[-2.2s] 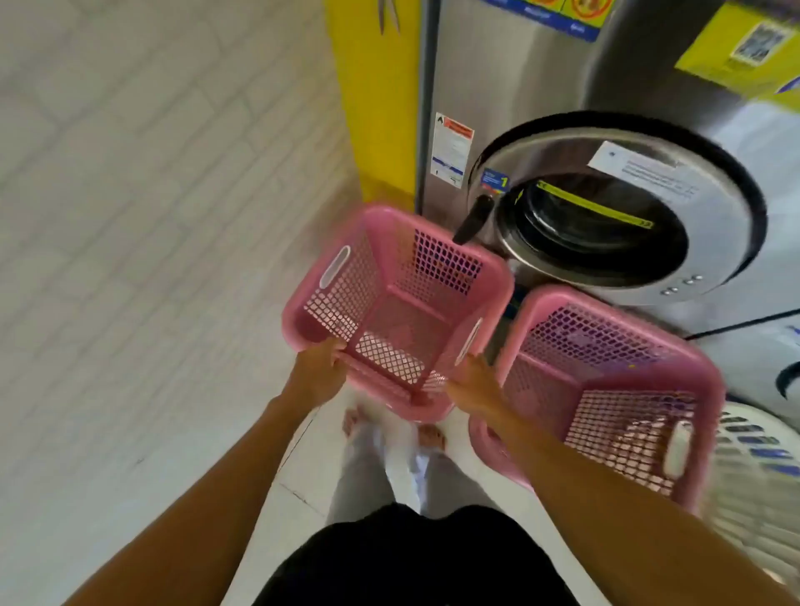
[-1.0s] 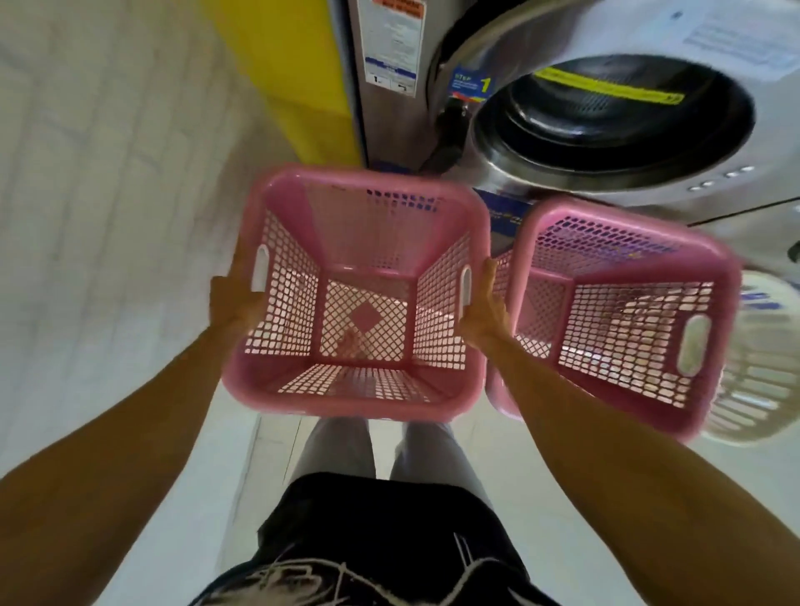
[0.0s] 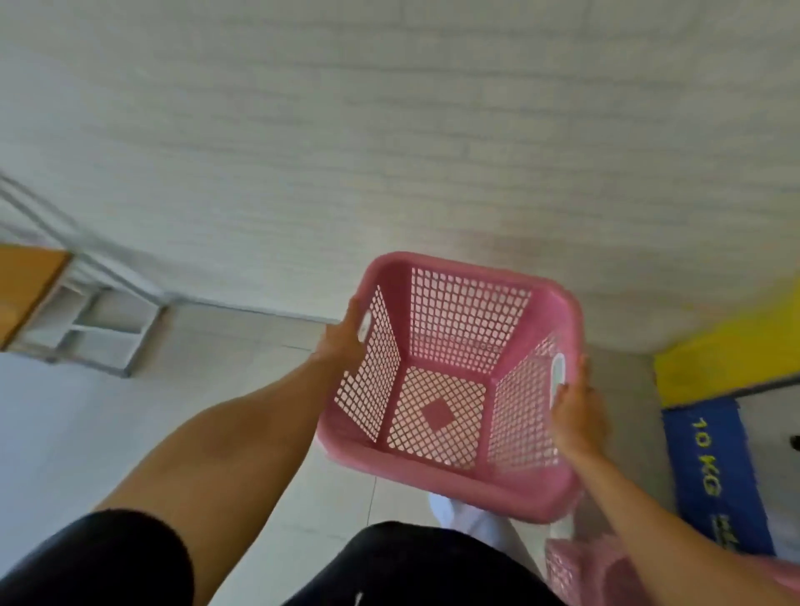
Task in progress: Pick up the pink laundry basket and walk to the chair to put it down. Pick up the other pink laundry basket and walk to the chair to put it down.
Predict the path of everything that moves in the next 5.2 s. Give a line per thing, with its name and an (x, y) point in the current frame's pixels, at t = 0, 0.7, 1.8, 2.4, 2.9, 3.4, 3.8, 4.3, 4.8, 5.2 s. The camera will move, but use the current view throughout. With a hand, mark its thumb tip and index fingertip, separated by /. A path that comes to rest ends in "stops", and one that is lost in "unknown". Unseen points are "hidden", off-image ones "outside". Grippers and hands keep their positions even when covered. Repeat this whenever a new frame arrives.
pink laundry basket: (450, 387) (143, 453) (43, 361) (99, 345) (137, 327) (144, 321) stops
left hand: (356, 350)/(360, 291) (20, 488)/outside outside (13, 334)/(20, 328) (58, 310)/(67, 297) (64, 309)/(71, 297) (59, 301)/(63, 295) (25, 342)/(49, 336) (94, 431)/(122, 429) (224, 588)/(255, 590)
right hand: (566, 387)/(591, 359) (243, 360)/(250, 325) (112, 311)/(126, 280) (150, 334)/(164, 329) (175, 330)/(187, 326) (179, 316)/(190, 313) (155, 317)/(172, 316) (54, 356)/(78, 354) (116, 485)/(147, 481) outside

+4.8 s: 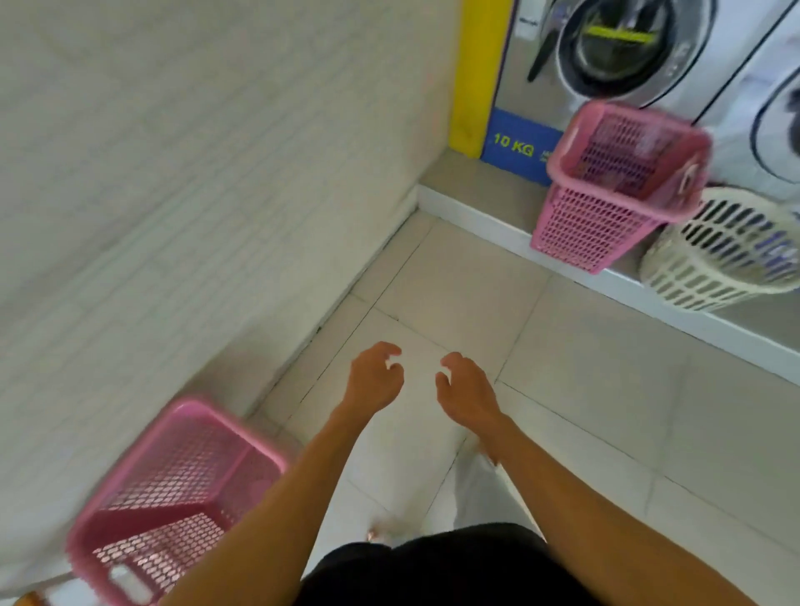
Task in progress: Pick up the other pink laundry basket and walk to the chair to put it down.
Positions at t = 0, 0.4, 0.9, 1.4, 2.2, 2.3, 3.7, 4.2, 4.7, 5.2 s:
pink laundry basket: (621, 181) (621, 181) (621, 181) (621, 181) (616, 177) (615, 180) (529, 189) (489, 281) (404, 324) (343, 335)
left hand: (394, 365)/(399, 351) (542, 268)/(546, 258) (603, 204)/(606, 202) (616, 127)/(615, 134) (589, 131)/(580, 124) (590, 132)/(576, 119) (510, 205)/(477, 195) (495, 341)/(456, 350) (390, 397)/(339, 406) (298, 400)/(274, 403)
right hand: (441, 373)/(442, 361) (579, 286)/(579, 279) (641, 215)/(641, 213) (669, 158)/(666, 160) (681, 165)/(703, 155) (682, 171)/(707, 157) (577, 134)/(562, 95) (492, 208)/(469, 170) (406, 249)/(371, 223) (356, 266)/(329, 256)

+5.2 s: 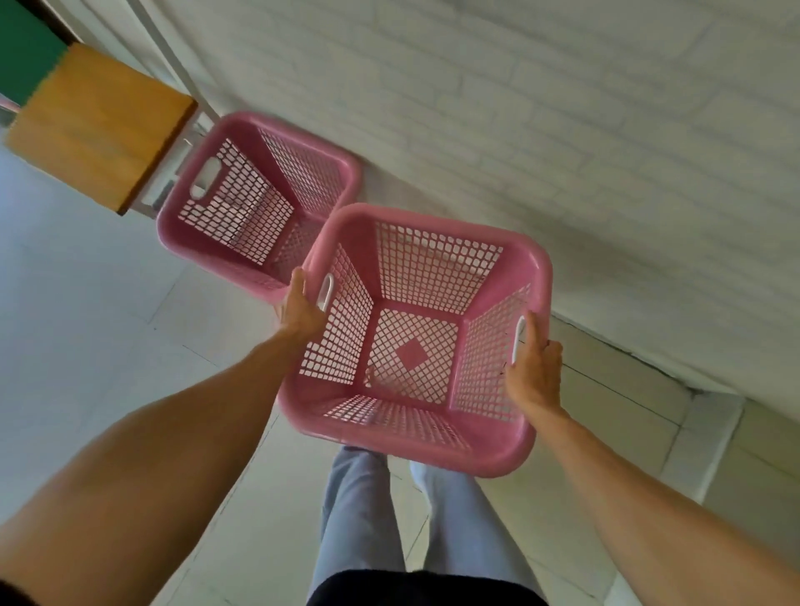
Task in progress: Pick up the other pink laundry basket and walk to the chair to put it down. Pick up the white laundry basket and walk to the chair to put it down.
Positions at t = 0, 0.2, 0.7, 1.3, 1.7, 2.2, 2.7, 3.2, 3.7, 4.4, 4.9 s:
pink laundry basket: (418, 340) (412, 327) (424, 307) (419, 306) (390, 250) stops
left hand: (311, 307)/(310, 279) (319, 279)/(317, 272) (341, 245)/(340, 241) (336, 249)/(328, 238) (363, 273)/(374, 259) (403, 327)/(414, 320) outside outside outside outside outside
right hand: (519, 350)/(529, 308) (499, 341)/(509, 307) (487, 335)/(498, 308) (480, 310)/(492, 290) (469, 323)/(481, 293) (437, 405)/(464, 379) outside outside outside outside outside

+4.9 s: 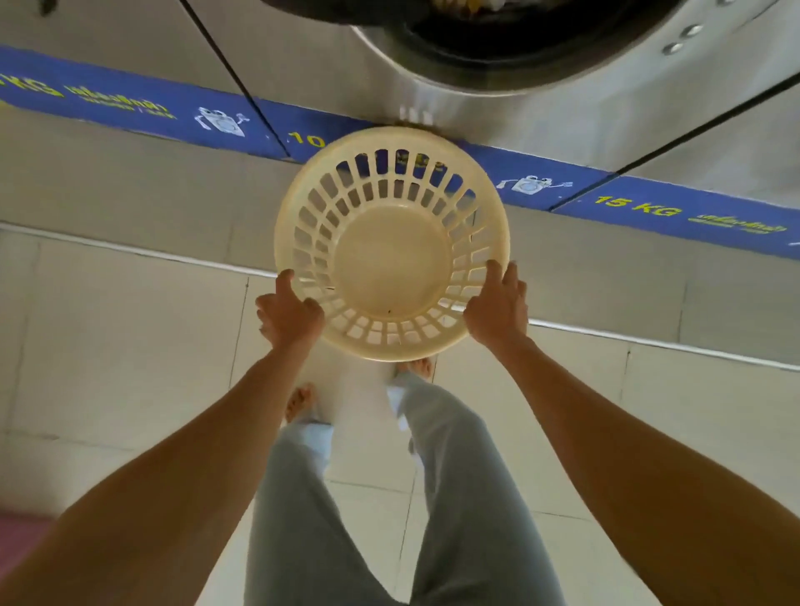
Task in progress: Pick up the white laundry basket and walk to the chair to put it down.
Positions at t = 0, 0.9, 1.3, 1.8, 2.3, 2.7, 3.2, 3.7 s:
round white laundry basket: (392, 245) (346, 318) (232, 345) (15, 436) outside outside outside outside
left hand: (305, 298)/(289, 271) (195, 403)/(147, 345) (22, 555)/outside outside outside outside outside outside
right hand: (473, 301)/(488, 266) (458, 296)/(456, 227) (269, 303)/(233, 221) outside outside outside outside outside

